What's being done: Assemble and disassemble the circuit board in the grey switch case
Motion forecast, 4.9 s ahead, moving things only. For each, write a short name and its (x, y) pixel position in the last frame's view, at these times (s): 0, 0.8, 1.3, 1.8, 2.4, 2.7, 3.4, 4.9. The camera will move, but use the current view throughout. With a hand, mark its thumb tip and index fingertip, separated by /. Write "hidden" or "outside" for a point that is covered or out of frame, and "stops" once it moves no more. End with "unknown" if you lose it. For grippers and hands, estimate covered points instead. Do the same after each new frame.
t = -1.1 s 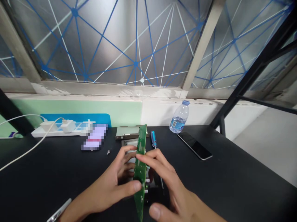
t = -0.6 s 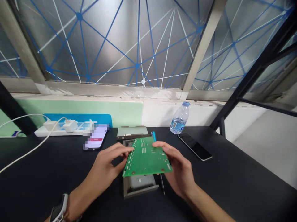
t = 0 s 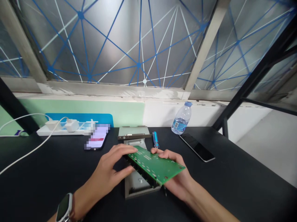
green circuit board with black ports: (152, 165) (145, 159) (138, 159) (139, 150) (141, 159) (139, 161) (142, 156) (149, 162)
left hand: (131, 163)/(137, 152) (128, 163)/(126, 159) (128, 161)/(123, 158) (124, 147)/(124, 140) (136, 163)/(140, 147) (139, 161)/(142, 149) (136, 156)/(135, 152) (131, 159)/(131, 143)
right hand: (162, 155)/(158, 153) (166, 140)/(148, 142) (162, 141)/(150, 144) (157, 157)/(155, 134) (139, 199)/(142, 148) (138, 189)/(142, 146) (149, 153)/(143, 149) (151, 158)/(155, 163)

